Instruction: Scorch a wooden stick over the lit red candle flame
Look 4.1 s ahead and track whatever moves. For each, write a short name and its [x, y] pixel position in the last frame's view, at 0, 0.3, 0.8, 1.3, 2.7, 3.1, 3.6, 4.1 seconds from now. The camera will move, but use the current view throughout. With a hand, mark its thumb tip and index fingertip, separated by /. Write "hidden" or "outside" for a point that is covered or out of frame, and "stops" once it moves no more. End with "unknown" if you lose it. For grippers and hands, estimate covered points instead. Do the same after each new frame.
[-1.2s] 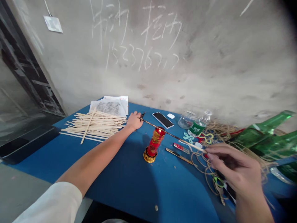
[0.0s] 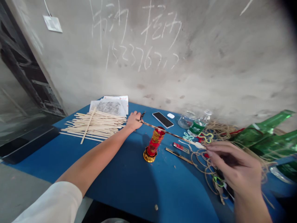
scorched wooden stick: [173, 134] [172, 135] [172, 133] [171, 134] [167, 132] [166, 132] stops
right hand: [207, 152]/[207, 151] [207, 151]/[207, 150] [206, 151]/[206, 147] [206, 149]/[205, 146] [201, 150]/[201, 147] [200, 150]/[200, 148] [198, 150]/[198, 148] [197, 151]/[197, 148]

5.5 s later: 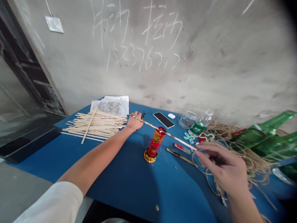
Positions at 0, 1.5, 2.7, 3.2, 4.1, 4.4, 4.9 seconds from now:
scorched wooden stick: [164, 132] [165, 131] [164, 128] [164, 128] [168, 123] stops
right hand: [196, 152]/[196, 149] [197, 152]/[195, 148] [190, 154]/[187, 151] [190, 154]/[186, 150] [191, 151]/[189, 149] stops

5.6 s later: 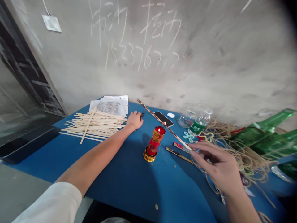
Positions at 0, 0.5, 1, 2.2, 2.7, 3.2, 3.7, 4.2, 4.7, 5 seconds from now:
scorched wooden stick: [165, 125] [165, 124] [166, 124] [166, 127] [165, 127] [164, 124] [159, 122] [157, 124] stops
right hand: [191, 151]/[189, 149] [191, 150]/[189, 148] [191, 150]/[189, 148] [190, 150]/[188, 148] [191, 150]/[189, 148] [190, 150]/[188, 148] [186, 151]/[183, 149] [185, 151]/[183, 150] [184, 152]/[182, 150] [183, 151]/[182, 148]

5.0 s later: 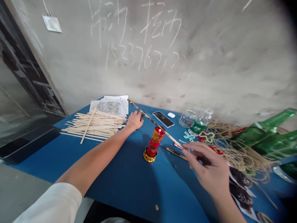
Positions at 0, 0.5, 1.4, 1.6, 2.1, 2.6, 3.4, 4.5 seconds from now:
scorched wooden stick: [155, 124] [156, 124] [157, 126] [157, 126] [156, 127] [155, 126] [171, 130] [171, 132]
right hand: [184, 151]/[182, 148] [185, 149]/[180, 143] [186, 147]/[180, 143] [186, 147]/[180, 143] [184, 149]/[180, 144] [185, 149]/[181, 145] [206, 142]/[200, 145] [205, 144]/[199, 145]

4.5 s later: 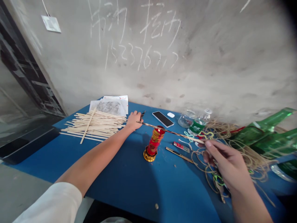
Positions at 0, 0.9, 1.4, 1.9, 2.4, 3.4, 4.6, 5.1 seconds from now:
scorched wooden stick: [171, 132] [170, 131] [170, 132] [170, 132] [172, 132] [176, 132] [180, 133] [177, 132]
right hand: [204, 143]/[199, 144] [203, 142]/[197, 145] [203, 142]/[197, 144] [203, 142]/[198, 144] [205, 142]/[202, 141] [210, 139]/[208, 140] [212, 138]/[211, 145] [209, 139]/[206, 137]

